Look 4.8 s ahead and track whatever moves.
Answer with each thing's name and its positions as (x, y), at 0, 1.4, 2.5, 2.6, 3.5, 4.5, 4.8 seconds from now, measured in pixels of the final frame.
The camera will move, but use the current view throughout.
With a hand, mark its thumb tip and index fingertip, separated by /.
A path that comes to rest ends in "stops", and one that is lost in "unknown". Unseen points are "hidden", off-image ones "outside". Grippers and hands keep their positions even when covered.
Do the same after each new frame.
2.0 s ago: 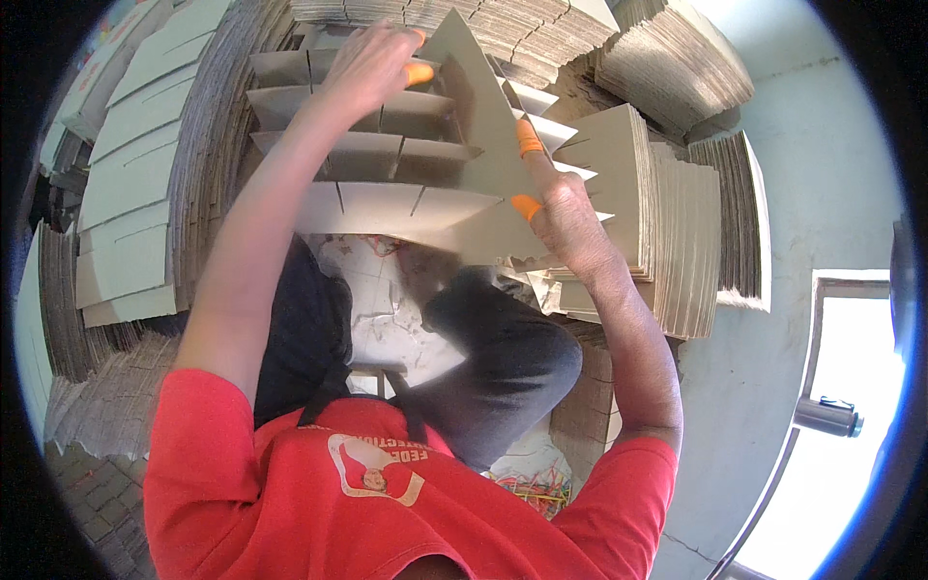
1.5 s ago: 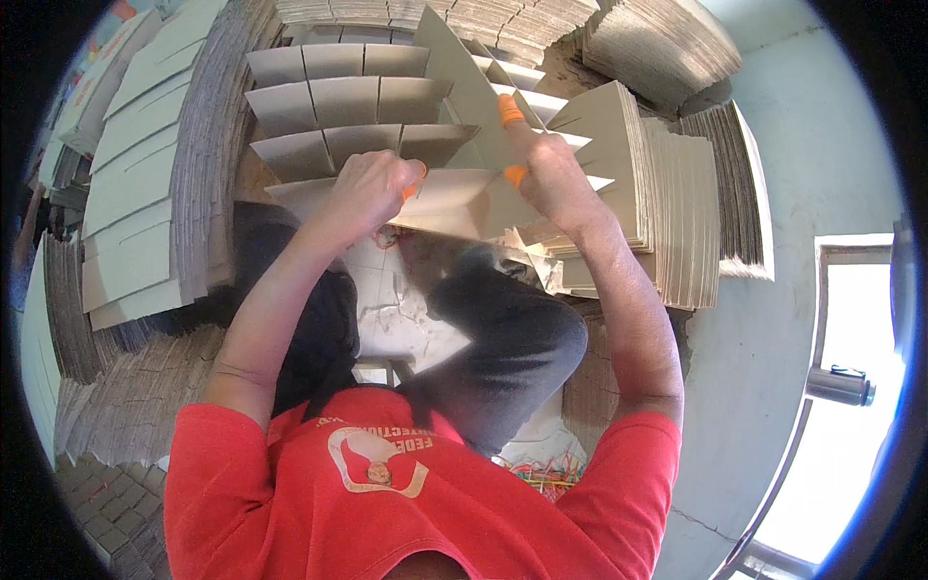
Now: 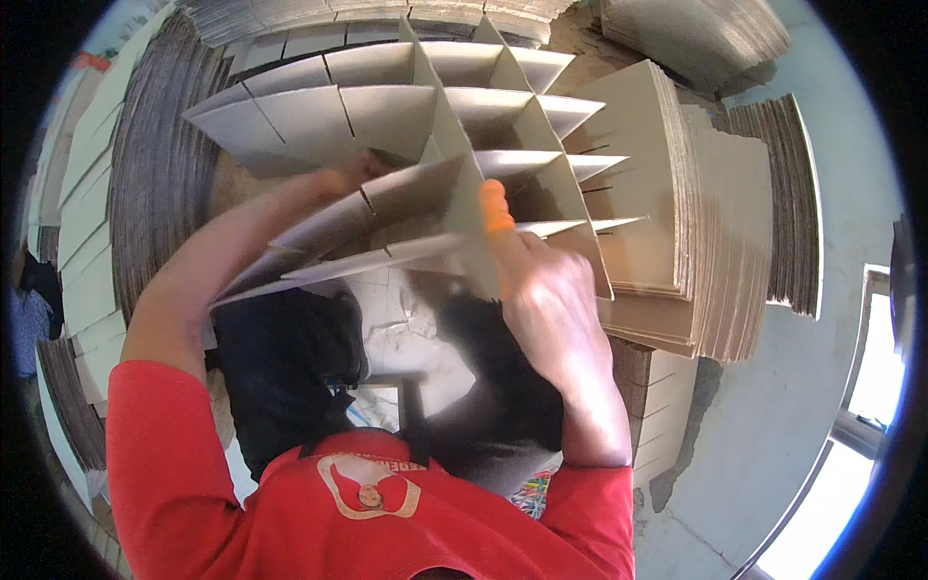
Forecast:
cardboard partition grid: (413, 167) (393, 193) (312, 165) (302, 161) (326, 155) (379, 150) (319, 210)
short slotted cardboard sheet: (631, 174) (742, 152) (452, 89) (446, 85) (402, 115) (407, 158) (371, 163)
left hand: (390, 194)/(391, 193) (273, 211)/(254, 173) (359, 219)/(357, 208) (363, 220)/(362, 210) (359, 211)/(363, 206) (370, 223)/(379, 212) (309, 314)/(278, 292)
right hand: (519, 263)/(495, 197) (741, 240)/(768, 232) (574, 182)/(602, 73) (575, 186)/(602, 77) (477, 191)/(466, 105) (448, 257)/(432, 198) (357, 331)/(340, 313)

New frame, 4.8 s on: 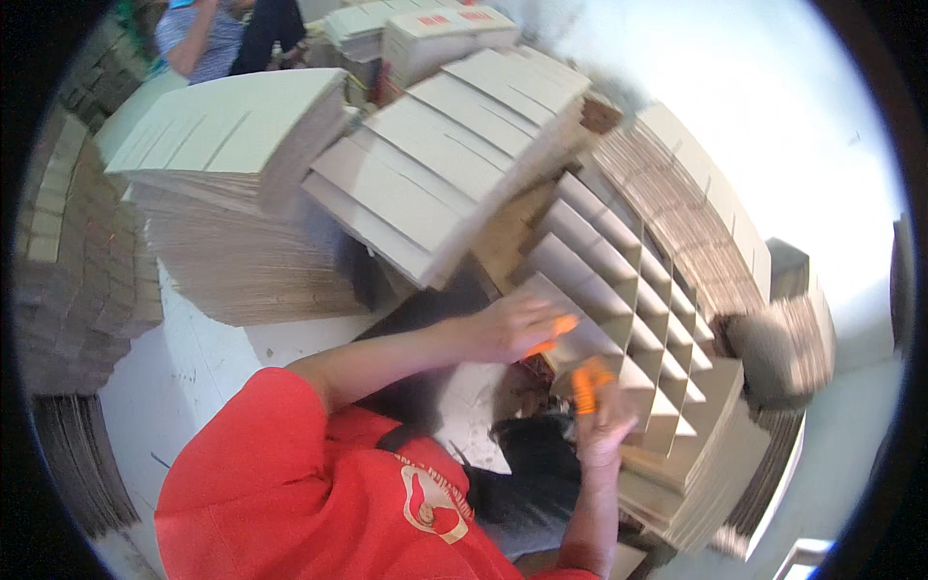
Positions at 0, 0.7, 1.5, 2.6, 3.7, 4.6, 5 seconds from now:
left hand: (551, 346)/(574, 323) (456, 353)/(476, 325) (462, 346)/(479, 322) (459, 344)/(477, 322) stops
right hand: (577, 376)/(591, 360) (525, 378)/(506, 381) (547, 403)/(543, 411) (529, 408)/(515, 413) (515, 409)/(512, 412) (512, 419)/(504, 422) (517, 408)/(507, 416)

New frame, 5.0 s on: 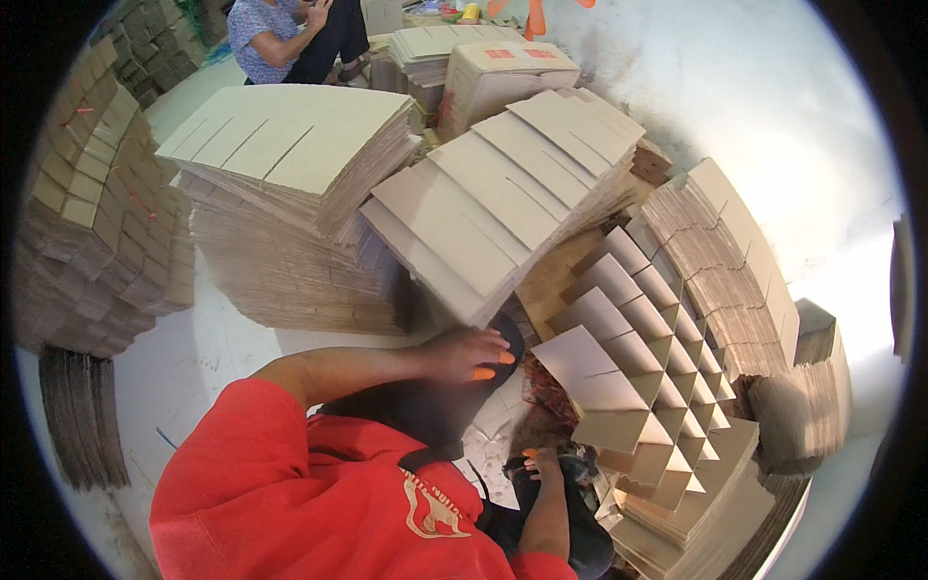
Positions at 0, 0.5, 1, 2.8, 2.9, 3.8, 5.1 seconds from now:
short slotted cardboard sheet: (715, 474) (715, 474) (712, 473) (698, 343) (699, 343) (673, 329) (629, 338)
left hand: (490, 375)/(510, 359) (484, 368)/(507, 354) (483, 363)/(506, 348) (519, 355)/(541, 326) (541, 356)/(561, 323) unknown
right hand: (536, 447)/(525, 453) (537, 463)/(537, 454) (693, 506)/(710, 508) (711, 393)/(755, 363) (714, 392)/(756, 360) (673, 381)/(715, 350) (603, 384)/(617, 362)

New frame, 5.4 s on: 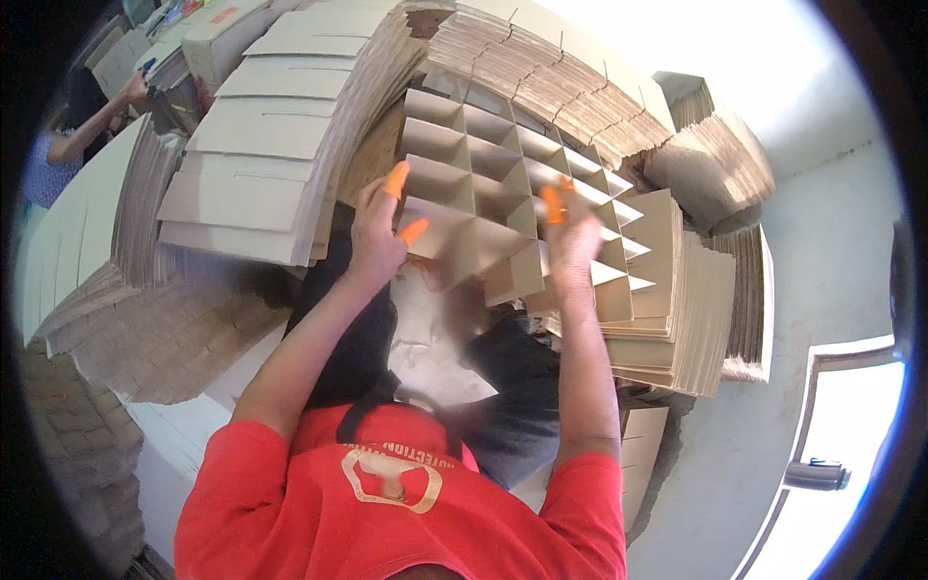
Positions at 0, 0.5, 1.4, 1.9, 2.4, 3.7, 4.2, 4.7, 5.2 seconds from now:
cardboard partition grid: (510, 200) (515, 234) (686, 67) (308, 16) (299, 72) (338, 66) stops
short slotted cardboard sheet: (652, 254) (652, 254) (630, 268) (635, 267) (649, 272) (677, 211) (680, 206) (707, 210) (713, 214)
long slotted cardboard sheet: hidden (588, 45) (588, 45) (588, 45) (588, 45) (582, 49) (591, 60) (569, 71) (568, 121)
left hand: (422, 221)/(413, 172) (494, 218)/(539, 168) outside outside (410, 41)/(399, 21) (613, 86)/(608, 80) (611, 93)/(631, 93) (593, 121)/(596, 117) (576, 179)/(589, 172)
right hand: (542, 200)/(557, 186) (530, 273)/(542, 255) (646, 299)/(672, 276) (655, 295)/(671, 282) (674, 303)/(688, 296) (666, 273)/(677, 285) (663, 264)/(665, 252) (675, 258)/(673, 246) (674, 261)/(676, 243)

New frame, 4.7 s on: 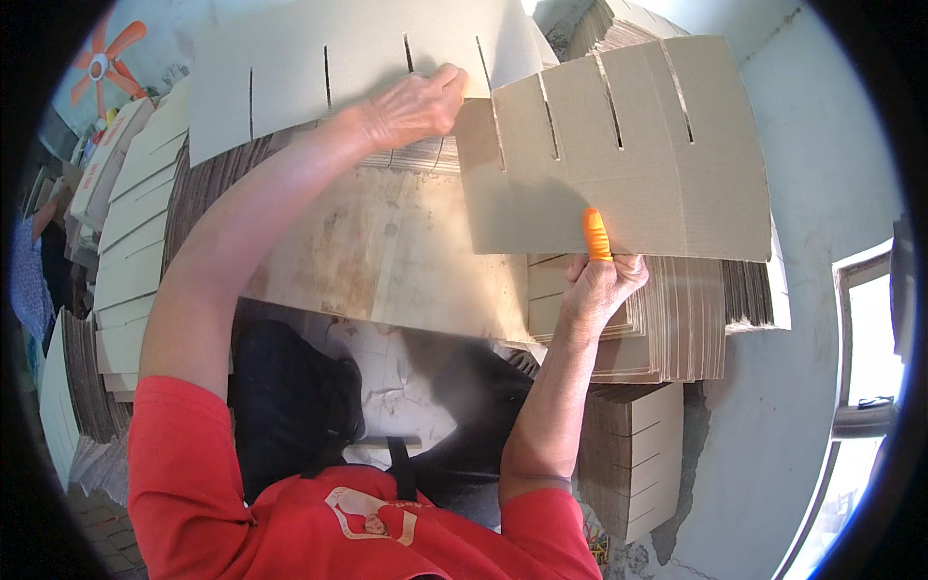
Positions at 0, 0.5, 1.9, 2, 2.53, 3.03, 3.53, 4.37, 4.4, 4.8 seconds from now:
short slotted cardboard sheet: (616, 157) (629, 158) (593, 156) (586, 152) (602, 149) (618, 149) (599, 147) (594, 148) (595, 148) (585, 148)
long slotted cardboard sheet: (362, 70) (370, 134) (402, 234) (393, 235) (395, 225) (398, 281) (401, 295) (402, 293) (402, 294) hidden
long slotted cardboard sheet: hidden (400, 28) (386, 40) (376, 39) (375, 77) (383, 150) (402, 235) (413, 218) (414, 219) (414, 231)
long slotted cardboard sheet: hidden hidden hidden hidden hidden (400, 45) (400, 45) (380, 68) (381, 68) (378, 80)
left hand: (438, 105)/(438, 99) (439, 186)/(450, 171) (438, 44)/(439, 42) (441, 37)/(442, 36) (439, 96)/(444, 84) (455, 202)/(470, 179) (506, 194)/(503, 131) (457, 71)/(458, 66) (458, 73)/(459, 69) (451, 100)/(457, 93)
right hand: (602, 235)/(590, 223) (604, 239)/(595, 216) (557, 233)/(545, 217) (556, 235)/(544, 215) (556, 221)/(557, 216) (556, 234)/(557, 217) (541, 218)/(542, 221) (545, 245)/(539, 215) (542, 243)/(538, 219) (533, 239)/(535, 236)

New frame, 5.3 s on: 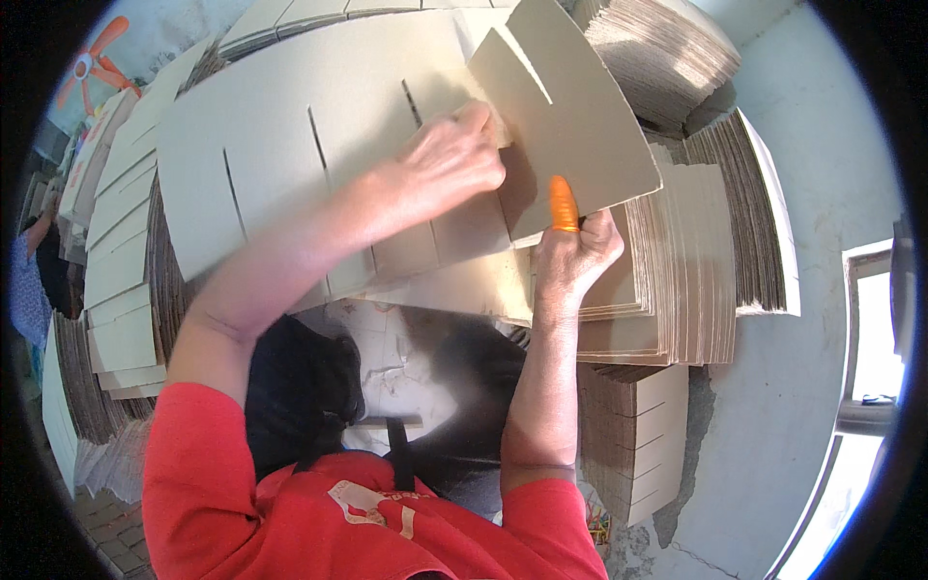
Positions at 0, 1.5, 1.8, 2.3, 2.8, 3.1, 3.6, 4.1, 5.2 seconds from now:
short slotted cardboard sheet: (566, 123) (563, 127) (565, 124) (550, 114) (509, 191) (531, 217) (515, 241) stops
long slotted cardboard sheet: hidden hidden hidden hidden (162, 446) (261, 347) (86, 450) (409, 265) (400, 290)
long slotted cardboard sheet: (413, 249) hidden hidden hidden (372, 252) (394, 207) (394, 193) (394, 193) (405, 232)
long slotted cardboard sheet: (334, 138) (414, 199) (410, 213) (379, 220) (352, 228) (374, 175) stops
long slotted cardboard sheet: (334, 7) (357, 31) (362, 56) (381, 158) (350, 187) (365, 142) (376, 134) stops
short slotted cardboard sheet: (612, 275) (612, 275) (612, 275) (612, 275) (612, 275) (612, 275) (612, 275) (612, 275) (694, 186)
left hand: (454, 160)/(455, 145) (439, 35)/(446, 23) (451, 77)/(458, 68) (482, 213)/(522, 172) unknown
right hand: (553, 188)/(565, 181) (562, 206)/(560, 186) (557, 196)/(562, 185) (534, 207)/(601, 155) (513, 126)/(509, 101) (516, 138)/(509, 117) (567, 290)/(597, 254) (558, 309)/(582, 262) (717, 233)/(745, 215)

